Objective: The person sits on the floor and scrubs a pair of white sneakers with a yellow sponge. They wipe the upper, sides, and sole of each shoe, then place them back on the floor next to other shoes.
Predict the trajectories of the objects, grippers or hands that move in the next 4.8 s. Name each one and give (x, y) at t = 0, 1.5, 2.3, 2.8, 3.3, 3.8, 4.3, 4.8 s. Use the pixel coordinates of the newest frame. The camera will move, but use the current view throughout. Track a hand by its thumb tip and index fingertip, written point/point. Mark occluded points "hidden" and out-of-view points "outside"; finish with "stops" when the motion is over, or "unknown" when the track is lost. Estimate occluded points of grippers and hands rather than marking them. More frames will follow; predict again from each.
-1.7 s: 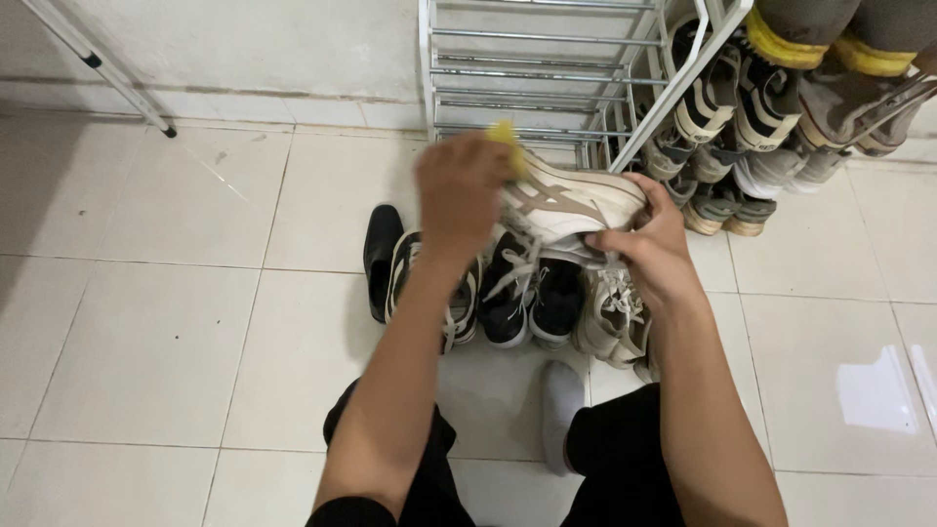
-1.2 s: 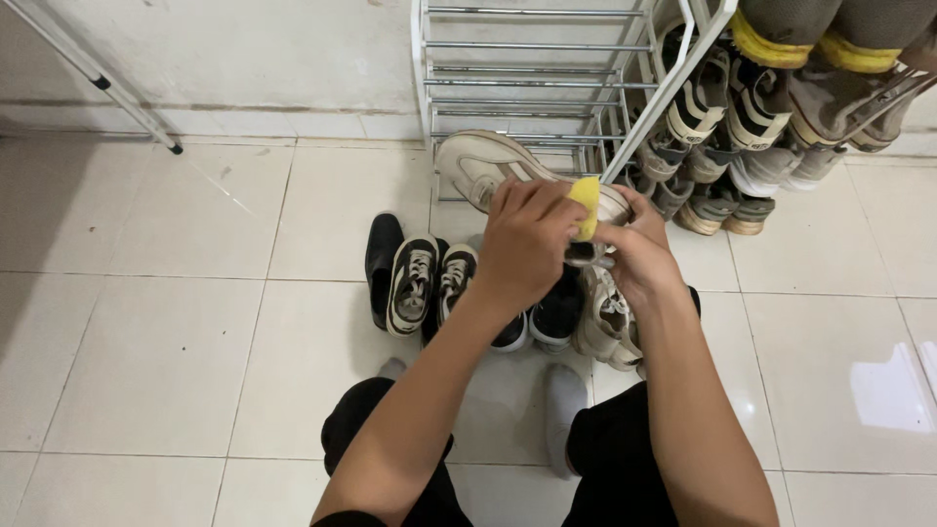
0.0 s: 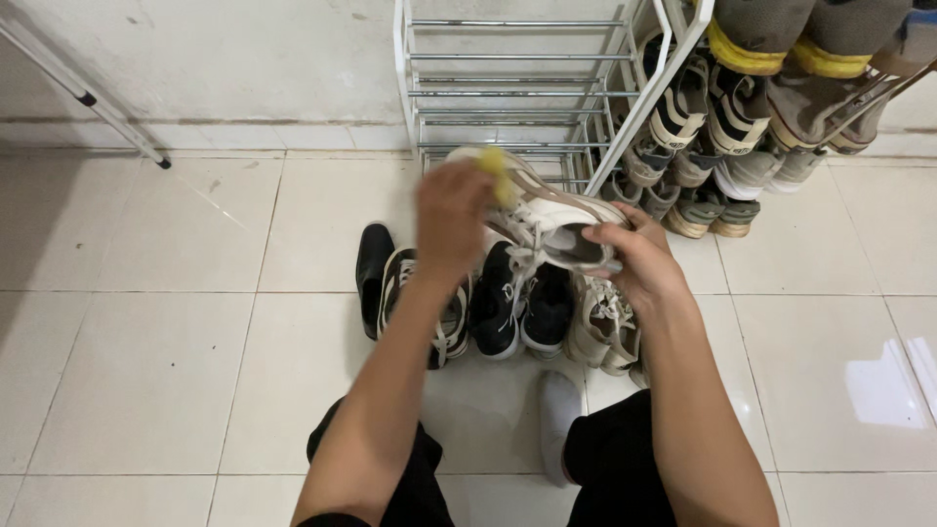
yellow and green sponge: (496, 176) (448, 181) (453, 168) (492, 164) (558, 199) (514, 179) (465, 155) (545, 203)
white sneaker with tan stripes: (545, 217) (534, 225) (539, 224) (557, 223) (531, 213) (539, 222) (531, 212) (564, 176)
left hand: (485, 192)/(493, 180) (486, 191)/(448, 171) (464, 185)/(459, 167) (497, 193)/(492, 167) (566, 229)/(560, 201) (524, 205)/(513, 181) (468, 154)/(453, 139) (556, 225)/(541, 200)
right hand: (591, 231)/(599, 201) (571, 242)/(590, 206) (583, 223)/(596, 196) (594, 222)/(611, 199) (579, 222)/(592, 207) (572, 224)/(592, 219) (575, 229)/(599, 225) (593, 224)/(617, 216)

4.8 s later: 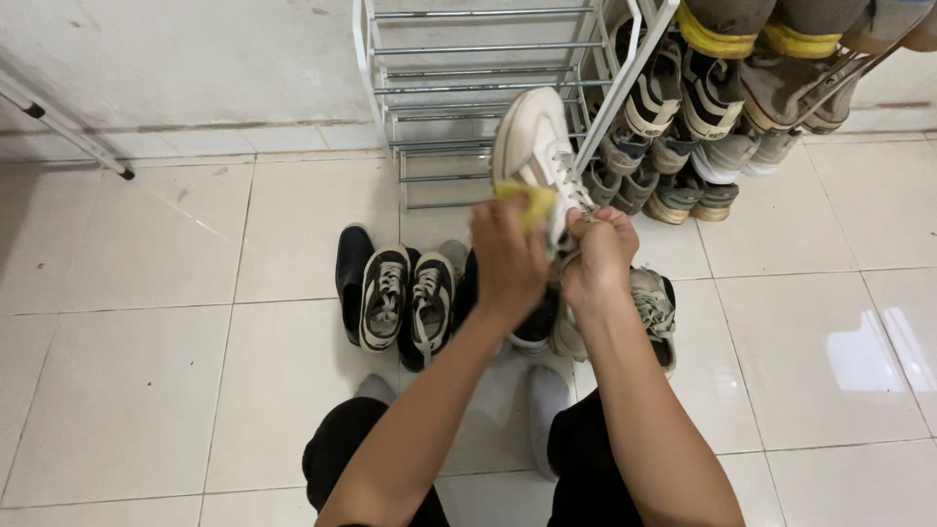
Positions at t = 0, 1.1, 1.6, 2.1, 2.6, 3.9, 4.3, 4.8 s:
yellow and green sponge: (524, 202) (521, 215) (485, 190) (468, 182) (511, 188) (507, 186) (510, 205) (515, 196)
white sneaker with tan stripes: (543, 173) (555, 173) (533, 213) (508, 235) (529, 234) stops
left hand: (537, 224)/(520, 199) (544, 249)/(515, 206) (519, 217)/(473, 175) (493, 191)/(462, 161) (511, 216)/(512, 185) (517, 213)/(510, 185) (521, 229)/(509, 203) (530, 219)/(519, 192)
right hand: (575, 221)/(599, 212) (585, 191)/(598, 180) (534, 223)/(561, 197) (534, 206)/(529, 221) (551, 211)/(536, 214) (536, 198)/(520, 221) (545, 201)/(531, 217) (552, 193)/(531, 205)

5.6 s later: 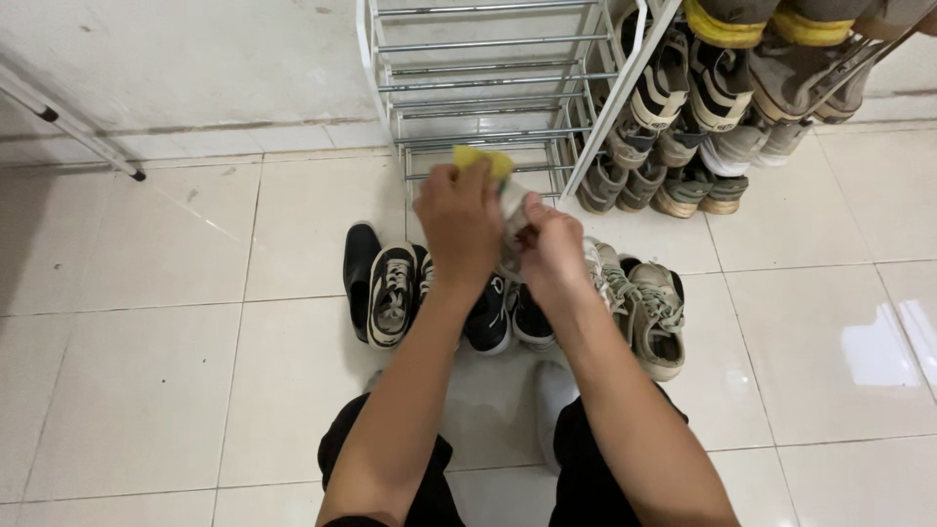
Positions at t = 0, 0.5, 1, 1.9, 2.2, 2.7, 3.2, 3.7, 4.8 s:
yellow and green sponge: (482, 165) (511, 184) (497, 181) (507, 193) (489, 171) (497, 182) (481, 156) (463, 148) (486, 198)
white sneaker with tan stripes: (512, 217) (528, 212) (528, 206) (518, 226) (514, 216) (517, 217) (511, 189) (504, 187) (502, 173)
left hand: (494, 188)/(485, 165) (522, 206)/(511, 179) (503, 202)/(498, 182) (500, 206)/(494, 193) (489, 171)/(482, 162) (509, 197)/(494, 176) (491, 172)/(480, 151) (474, 167)/(464, 151) (489, 201)/(483, 186)
right hand: (534, 197)/(523, 203) (551, 180)/(535, 195) (548, 187)/(548, 188) (525, 208)/(525, 204) (527, 201)/(535, 201) (525, 203)/(510, 202) (522, 185)/(513, 192) (502, 194)/(511, 212) (509, 230)/(524, 226)

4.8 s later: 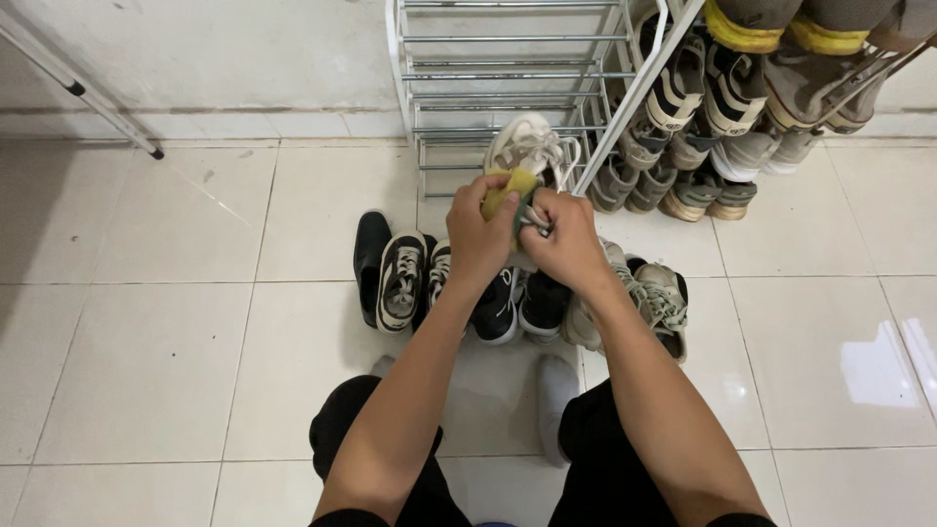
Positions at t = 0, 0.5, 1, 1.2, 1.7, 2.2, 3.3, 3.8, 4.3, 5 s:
yellow and green sponge: (508, 193) (440, 189) (420, 189) (421, 195) (478, 214) (455, 206) (513, 151) (549, 156) (497, 145) (485, 148)
white sneaker with tan stripes: (527, 168) (492, 186) (476, 177) (485, 170) (531, 178) (528, 191) (544, 192) (523, 183) (538, 189) (538, 192)
left hand: (512, 196)/(505, 181) (439, 141)/(444, 153) (421, 147)/(404, 151) (446, 153)/(435, 150) (508, 175)/(477, 171) (469, 174)/(416, 179) (515, 181)/(523, 144) (557, 185)/(558, 151) (502, 167)/(504, 137) (501, 168)/(489, 143)
right hand: (530, 225)/(545, 222) (522, 264)/(531, 259) (533, 230)/(527, 220) (556, 220)/(543, 206) (579, 174)/(580, 168) (566, 191)/(595, 174) (572, 189)/(605, 185) (566, 189)/(590, 190) (563, 193)/(591, 187) (574, 195)/(601, 190)

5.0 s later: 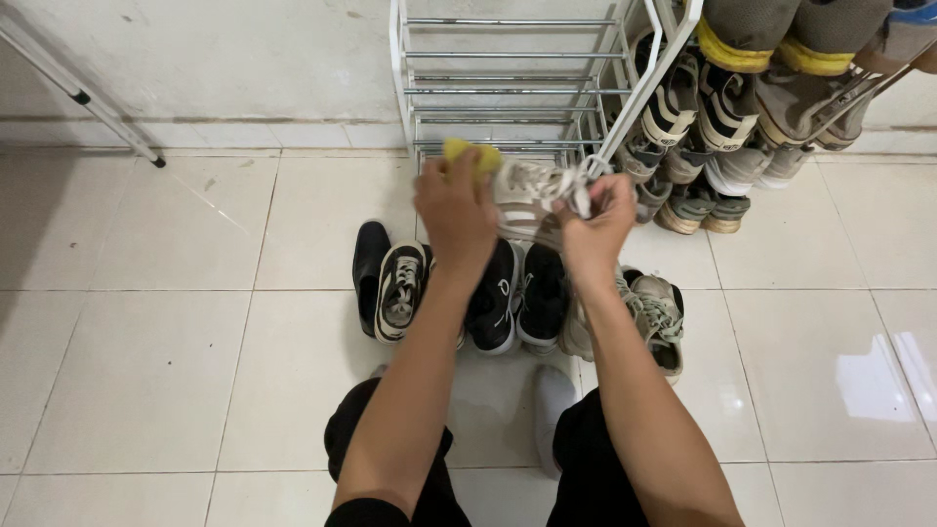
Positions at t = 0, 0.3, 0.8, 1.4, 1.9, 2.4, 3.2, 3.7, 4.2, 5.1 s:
yellow and green sponge: (471, 158) (535, 173) (515, 172) (519, 170) (489, 188) (450, 187) (431, 206) (419, 207) (416, 206) (453, 199)
white sneaker with tan stripes: (524, 201) (505, 201) (498, 184) (501, 172) (520, 153) (490, 182) (462, 222) (443, 196) (424, 170) (425, 176)
left hand: (487, 178)/(475, 153) (538, 197)/(536, 170) (529, 201)/(516, 170) (525, 193)/(512, 164) (552, 211)/(475, 171) (507, 203)/(434, 173) (453, 217)/(422, 207) (434, 214)/(411, 211) (434, 216)/(410, 205) (469, 206)/(444, 190)
right hand: (560, 204)/(586, 199) (547, 205)/(566, 205) (539, 199)/(563, 209) (545, 202)/(564, 204) (563, 193)/(576, 184) (545, 198)/(548, 186) (474, 214)/(468, 225) (457, 204)/(456, 211) (445, 194)/(441, 197) (476, 203)/(477, 202)

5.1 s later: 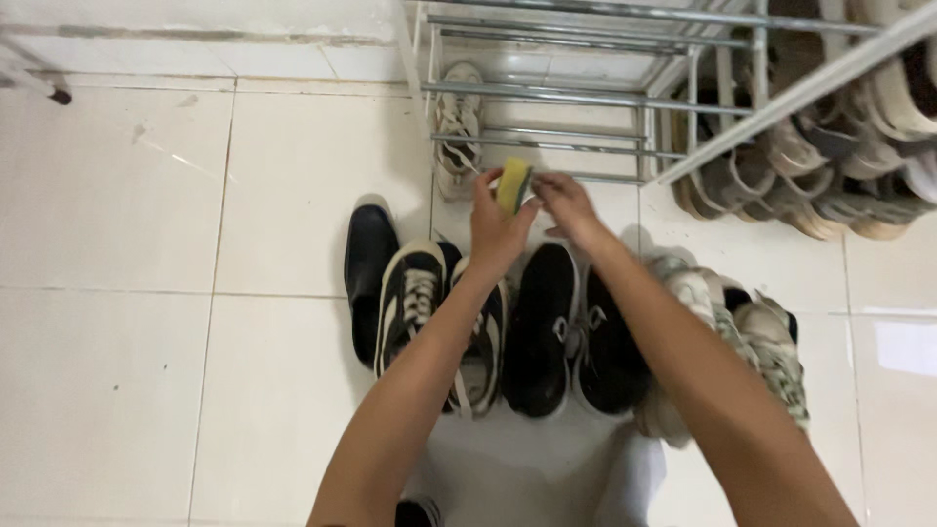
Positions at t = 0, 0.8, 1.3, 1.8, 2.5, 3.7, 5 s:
yellow and green sponge: (514, 184) (685, 315) (712, 303) (783, 343) (699, 301) (672, 256) (665, 235)
white sneaker with tan stripes: (694, 325) (668, 339) (752, 355) (935, 382) (632, 254) (636, 274) (684, 338)
left hand: (537, 200)/(500, 169) (664, 353)/(668, 298) (719, 333)/(704, 285) (793, 382)/(785, 297) (672, 321)/(721, 317) (670, 300)/(685, 264) (651, 281)/(673, 240)
right hand: (542, 186)/(538, 177) (668, 358)/(681, 342) (746, 377)/(724, 348) (802, 409)/(798, 322) (629, 352)/(700, 260) (659, 334)/(733, 251) (673, 379)/(780, 263)

